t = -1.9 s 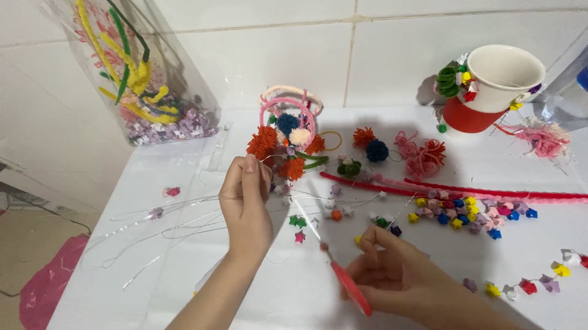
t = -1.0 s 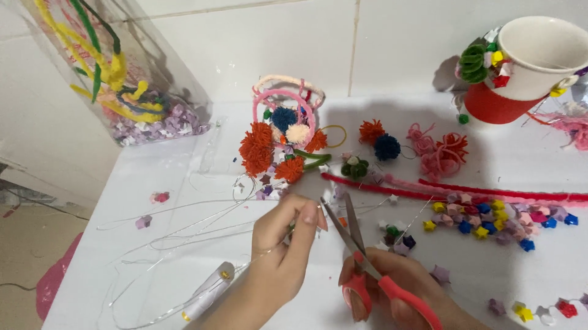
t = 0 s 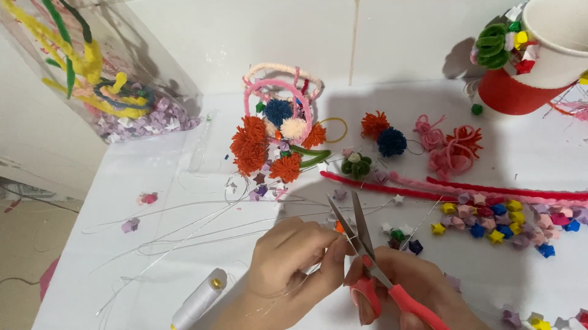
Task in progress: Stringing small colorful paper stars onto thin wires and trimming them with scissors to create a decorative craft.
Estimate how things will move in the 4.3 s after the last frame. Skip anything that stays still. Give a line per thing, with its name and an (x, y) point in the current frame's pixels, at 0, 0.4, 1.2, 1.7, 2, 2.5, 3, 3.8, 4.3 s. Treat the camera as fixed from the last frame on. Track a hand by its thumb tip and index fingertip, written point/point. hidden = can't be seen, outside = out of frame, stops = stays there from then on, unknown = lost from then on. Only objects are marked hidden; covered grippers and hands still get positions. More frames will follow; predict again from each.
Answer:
red-handled scissors: (370, 266) (370, 265) (366, 259) (365, 252) (364, 251) (364, 249) (366, 249) (368, 253) (367, 254)
thin silver wire: (289, 291) (289, 294) (293, 279) (277, 274) (276, 271) (275, 268) (275, 268) (277, 268) (280, 269)
left hand: (338, 242)/(341, 253) (342, 241)/(342, 252) (340, 233)/(332, 258) (338, 228)/(336, 252) (339, 228)/(332, 254) (340, 225)/(331, 254) (338, 227)/(337, 253) (341, 232)/(335, 260) (341, 231)/(341, 259)
right hand: (392, 293)/(345, 283) (393, 298)/(348, 282) (381, 289)/(347, 277) (379, 284)/(348, 275) (372, 274)/(346, 272) (368, 269)/(348, 274) (383, 271)/(353, 271) (392, 273)/(345, 277) (379, 278)/(348, 283)

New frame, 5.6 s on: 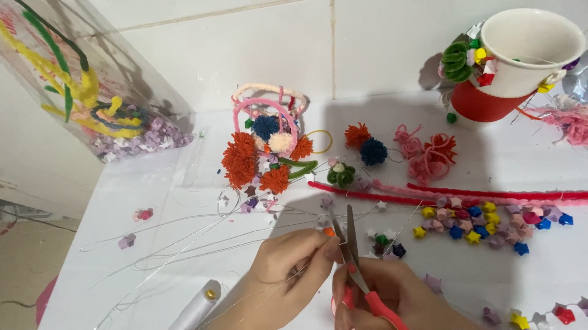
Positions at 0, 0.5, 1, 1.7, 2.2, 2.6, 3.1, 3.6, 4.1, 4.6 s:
left hand: (329, 247)/(312, 270) (324, 246)/(331, 265) (326, 245)/(330, 264) (330, 248)/(306, 269) (331, 252)/(317, 270) (333, 250)/(306, 272) (331, 251)/(301, 274) (330, 252)/(306, 276) (328, 252)/(302, 273) (329, 249)/(294, 266)
right hand: (332, 308)/(338, 305) (335, 310)/(338, 305) (335, 305)/(339, 302) (331, 302)/(341, 303) (330, 307)/(341, 303) (331, 311)/(341, 304) (327, 309)/(345, 305) (325, 308)/(342, 305) (339, 318)/(333, 305) (337, 268)/(329, 296)

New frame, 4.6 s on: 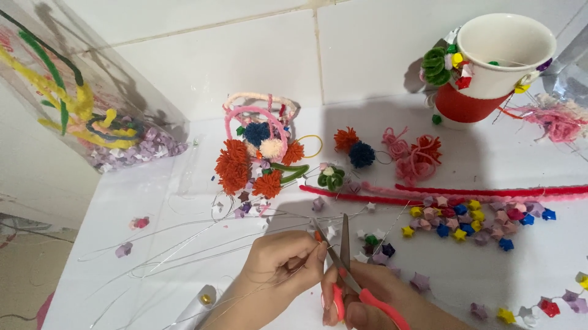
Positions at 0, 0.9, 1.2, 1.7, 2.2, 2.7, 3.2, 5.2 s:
thin silver wire: (272, 281) (273, 282) (273, 281) (274, 280) (273, 280) (274, 276) (276, 277) outside
left hand: (324, 251)/(289, 268) (318, 252)/(283, 267) (320, 250)/(285, 268) (321, 250)/(285, 269) (319, 251)/(281, 266) (322, 252)/(284, 266) (323, 251)/(288, 266) (497, 328)/(520, 253)
right hand: (333, 270)/(326, 298) (339, 303)/(336, 314) (332, 294)/(339, 313) (330, 293)/(339, 313) (337, 305)/(340, 315) (323, 310)/(339, 309) (321, 306)/(342, 309) unknown

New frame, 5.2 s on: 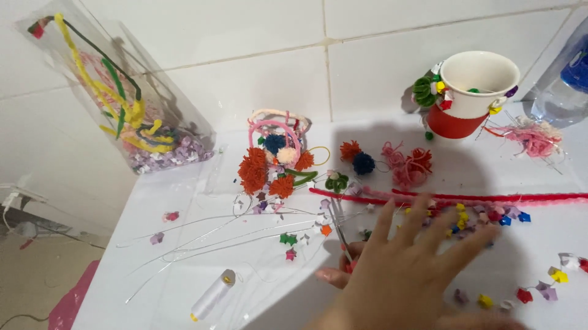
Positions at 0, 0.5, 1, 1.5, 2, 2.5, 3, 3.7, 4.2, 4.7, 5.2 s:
red-handled scissors: hidden hidden hidden (355, 248) (355, 254) (356, 258) (356, 262) (354, 258) (345, 264) (343, 270) (339, 258)
thin silver wire: (257, 270) (257, 270) (243, 257) (230, 243) (243, 229) (247, 230) (251, 227) (252, 230) (252, 230) (240, 237) (229, 249)
left hand: (465, 279)/(485, 226) (524, 323)/(527, 223) (376, 223)/(371, 203) (334, 224)/(326, 233) (326, 225)/(333, 223) (330, 236)/(337, 224) (331, 240)/(332, 237) (330, 242)/(336, 263) (326, 229)/(328, 253) (310, 217)/(316, 243) (308, 232)/(318, 251)

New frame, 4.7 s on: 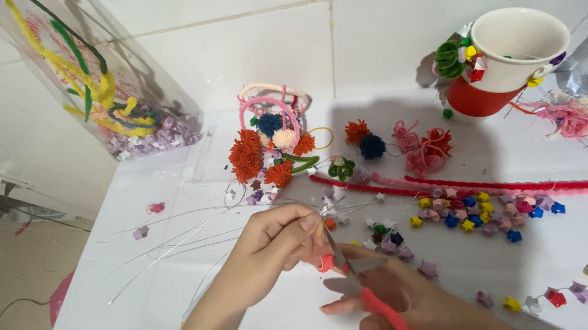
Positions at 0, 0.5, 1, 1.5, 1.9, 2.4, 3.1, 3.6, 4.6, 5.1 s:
red-handled scissors: (350, 273) (346, 262) (345, 261) (344, 255) (340, 258) (326, 254) (335, 237) (336, 239) (338, 250) (337, 250)
thin silver wire: (224, 258) (213, 270) (309, 258) (307, 255) stops
left hand: (313, 217)/(319, 247) (311, 234)/(322, 255) (314, 236)/(327, 256) (315, 225)/(330, 245) (322, 215)/(320, 242) (312, 212)/(298, 241) (308, 205)/(316, 223) (311, 208)/(320, 230) (316, 224)/(320, 254) (315, 225)/(318, 254)
right hand: (355, 327)/(324, 250) (351, 306)/(327, 266) (348, 306)/(327, 266) (345, 297)/(327, 264) (337, 301)/(322, 259) (341, 290)/(324, 247) (347, 266)/(319, 230) (350, 268)/(325, 232) (352, 273)/(329, 248) (348, 277)/(327, 249)

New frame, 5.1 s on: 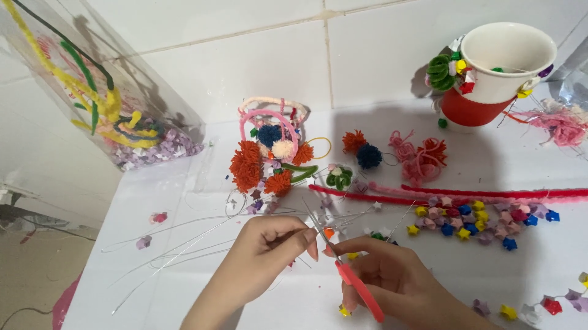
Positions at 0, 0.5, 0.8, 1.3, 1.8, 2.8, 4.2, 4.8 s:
red-handled scissors: (335, 257) (335, 255) (335, 252) (332, 254) (331, 256) (343, 244) (346, 250) (343, 250)
thin silver wire: (304, 261) (304, 258) (304, 258) (304, 258) (304, 258) (304, 257) (300, 249) (300, 249)
left hand: (314, 232)/(316, 261) (311, 223)/(316, 251) (310, 212)/(323, 244) (306, 203)/(318, 225) (308, 205)/(319, 234) (310, 210)/(325, 217) (300, 214)/(308, 211) (302, 211)/(305, 216)
right hand: (346, 283)/(326, 256) (343, 282)/(327, 252) (340, 283)/(327, 248) (334, 288)/(327, 255) (333, 291)/(326, 258) (344, 272)/(334, 248) (351, 286)/(338, 248) (348, 291)/(339, 243)

